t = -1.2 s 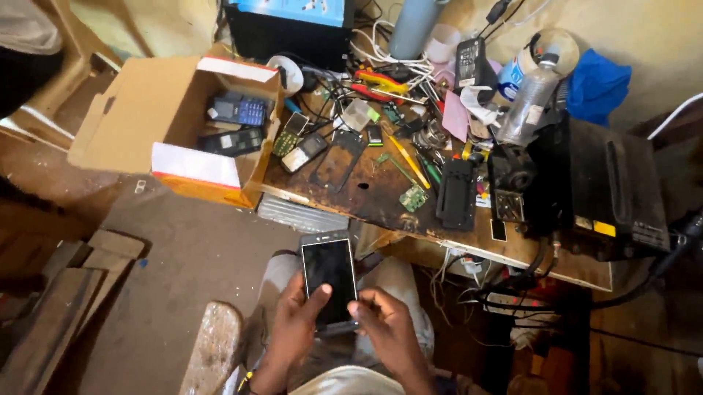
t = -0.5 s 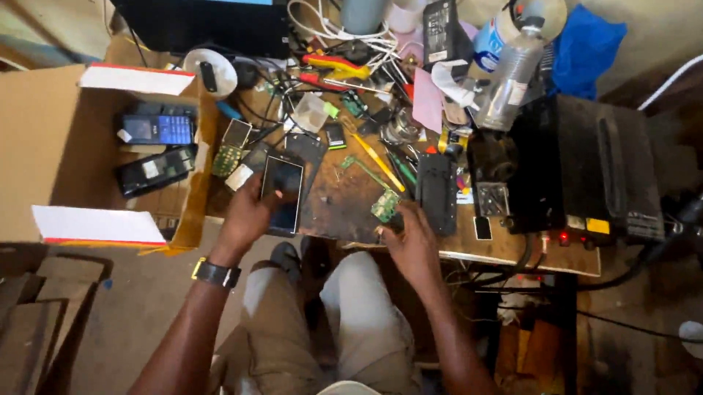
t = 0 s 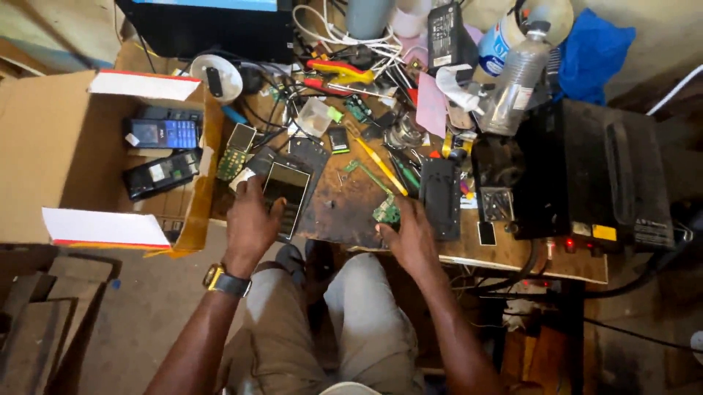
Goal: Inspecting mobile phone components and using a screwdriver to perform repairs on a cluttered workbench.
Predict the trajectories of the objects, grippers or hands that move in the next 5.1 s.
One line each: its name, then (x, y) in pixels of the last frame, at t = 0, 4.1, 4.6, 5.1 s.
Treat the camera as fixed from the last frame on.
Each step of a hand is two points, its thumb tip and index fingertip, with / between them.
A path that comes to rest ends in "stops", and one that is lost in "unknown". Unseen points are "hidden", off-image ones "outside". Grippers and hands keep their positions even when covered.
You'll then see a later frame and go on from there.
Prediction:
green L-shaped circuit board: (384, 206) outside outside outside
left hand: (282, 204)/(265, 181) outside outside outside

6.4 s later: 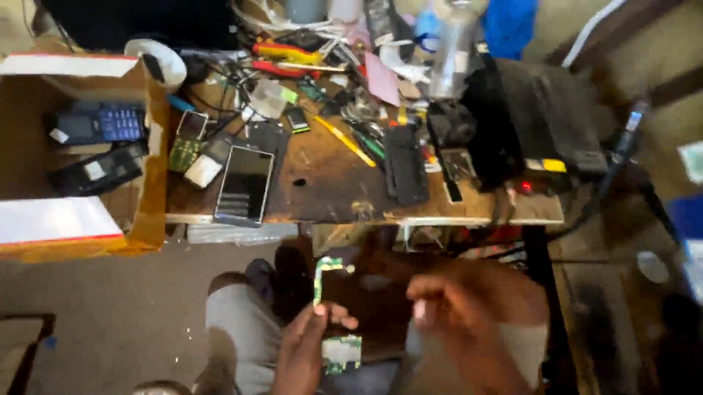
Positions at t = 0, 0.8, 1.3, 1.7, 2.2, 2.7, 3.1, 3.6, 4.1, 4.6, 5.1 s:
green L-shaped circuit board: (332, 335) (319, 294) (317, 280) (311, 199) (307, 189) (314, 181) (310, 187) stops
black-handled soldering iron: hidden hidden hidden hidden hidden hidden (548, 195) (422, 211) (338, 230) (338, 256) (353, 268)
left hand: (320, 305)/(344, 316) (305, 264)/(326, 276) (315, 252)/(326, 257) (311, 183)/(309, 192) (307, 173)/(298, 166) (315, 173)/(308, 164) (503, 266)/(512, 254) (367, 231)/(379, 220) (341, 250)/(345, 241) (345, 271)/(346, 263) (352, 271)/(363, 281)
right hand: (419, 306)/(410, 289) (377, 133)/(376, 126) (541, 142)/(539, 143) (648, 191)/(644, 187) (625, 213)/(635, 207) (660, 255)/(658, 269) (555, 217)/(557, 199) (501, 229)/(495, 215) (614, 332)/(611, 327) (612, 319)/(609, 316) (492, 227)/(484, 225)

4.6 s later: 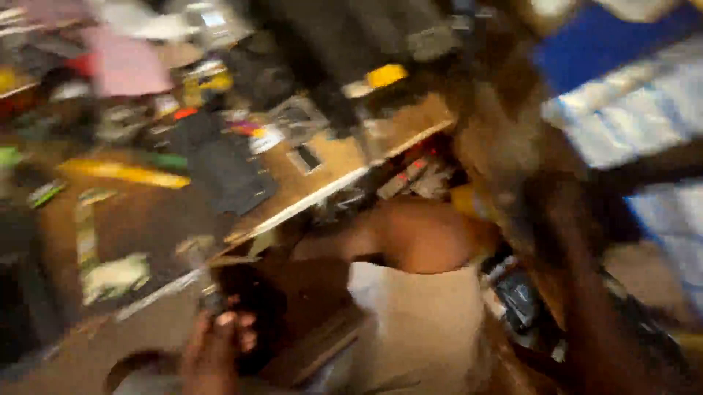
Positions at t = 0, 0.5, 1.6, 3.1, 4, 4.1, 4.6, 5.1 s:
black-handled soldering iron: (214, 304) (234, 310) (232, 301) stops
left hand: (227, 318)/(234, 301) (231, 317)/(255, 315) (231, 308)/(251, 311) (235, 306)/(253, 308) (236, 305)/(253, 313) (235, 306)/(252, 314) (236, 306)/(258, 310) (229, 307)/(253, 309)
right hand: (543, 190)/(540, 188) (335, 209)/(329, 208) (211, 248)/(196, 241) (204, 248)/(198, 245) (200, 252)/(200, 247) (195, 254)/(200, 248) (205, 253)/(203, 247) (212, 250)/(205, 244)

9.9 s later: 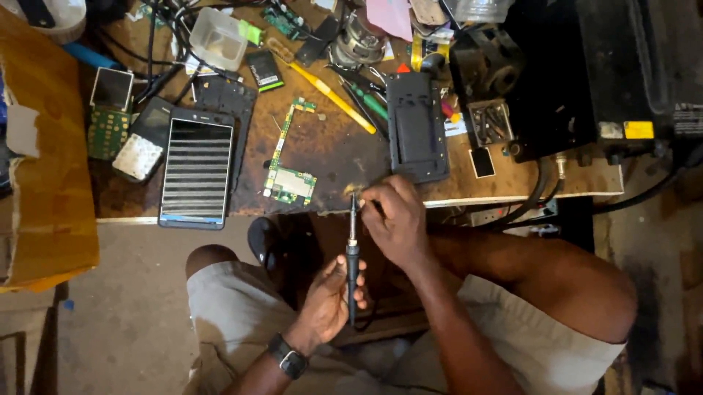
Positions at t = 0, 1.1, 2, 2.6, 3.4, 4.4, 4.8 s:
left hand: (343, 260)/(363, 265) (355, 260)/(356, 265) (363, 263)/(353, 266) (364, 264)/(350, 268) (361, 263)/(351, 268) (355, 260)/(351, 265) (354, 259)/(353, 267)

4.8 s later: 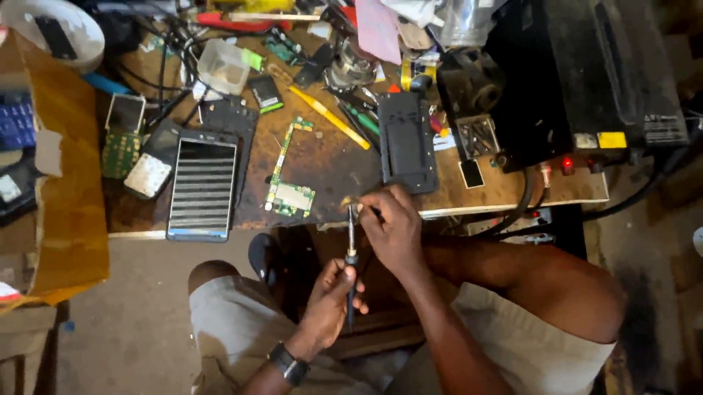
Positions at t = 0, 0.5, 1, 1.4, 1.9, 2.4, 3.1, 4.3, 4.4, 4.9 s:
left hand: (352, 268)/(351, 276) (347, 266)/(349, 275) (350, 267)/(348, 278) (343, 265)/(358, 275) stops

